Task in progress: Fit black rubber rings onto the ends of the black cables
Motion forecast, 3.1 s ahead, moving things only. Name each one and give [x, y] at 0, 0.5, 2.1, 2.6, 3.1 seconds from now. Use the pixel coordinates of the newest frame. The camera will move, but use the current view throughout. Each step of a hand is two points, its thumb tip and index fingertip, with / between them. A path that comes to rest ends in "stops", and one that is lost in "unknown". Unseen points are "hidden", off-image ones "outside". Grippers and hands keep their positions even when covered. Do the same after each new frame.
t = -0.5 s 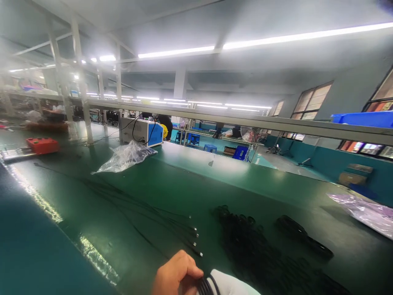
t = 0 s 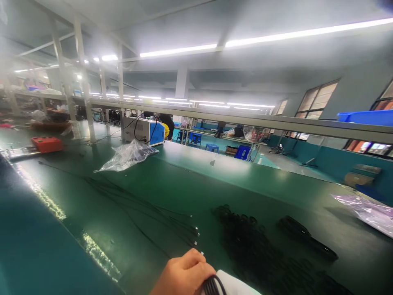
black cable: [211, 286] [201, 270] hidden outside outside
left hand: [201, 277]/[215, 278] [194, 258]/[208, 263] unknown

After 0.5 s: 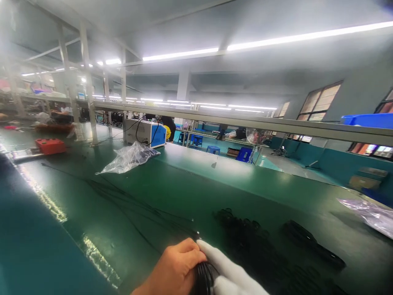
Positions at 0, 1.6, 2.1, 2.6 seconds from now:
black cable: [203, 278] hidden outside outside

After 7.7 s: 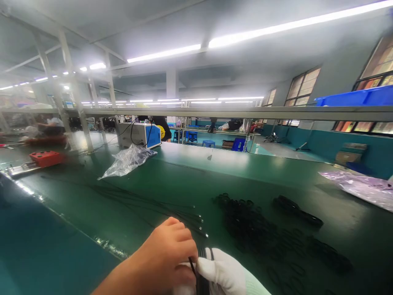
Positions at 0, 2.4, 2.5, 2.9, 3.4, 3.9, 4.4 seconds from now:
black cable: [201, 275] hidden hidden hidden [205, 261] [210, 252] [207, 254]

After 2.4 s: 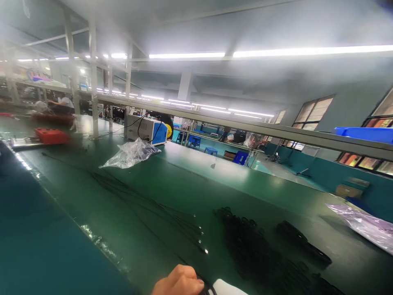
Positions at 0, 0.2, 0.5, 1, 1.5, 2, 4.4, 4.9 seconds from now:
black cable: hidden hidden hidden [212, 289] [216, 278] [210, 277] hidden [226, 254]

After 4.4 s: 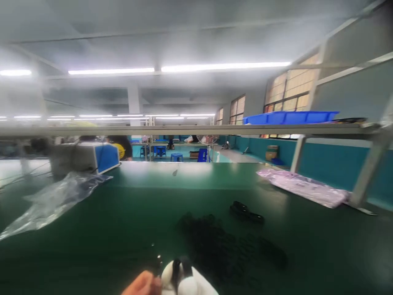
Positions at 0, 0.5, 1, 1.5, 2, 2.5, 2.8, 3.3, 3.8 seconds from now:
black cable: hidden [173, 280] outside [178, 286] outside [162, 283] [157, 293] [156, 293] [160, 294]

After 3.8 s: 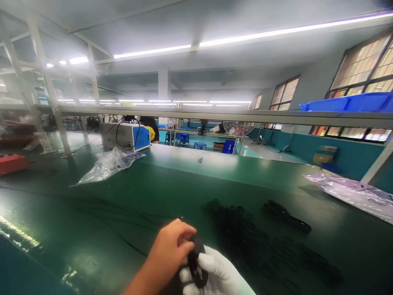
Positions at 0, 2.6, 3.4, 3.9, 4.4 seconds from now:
black cable: hidden hidden [148, 216] [158, 207] [185, 253]
left hand: [186, 243]/[195, 236] [133, 205]/[132, 202] [124, 203]/[123, 200] [120, 174]/[122, 172] [183, 249]/[190, 254]
right hand: [201, 259]/[187, 252] [186, 226]/[180, 219] [172, 221]/[169, 227] [153, 219]/[156, 207] [179, 270]/[171, 285]

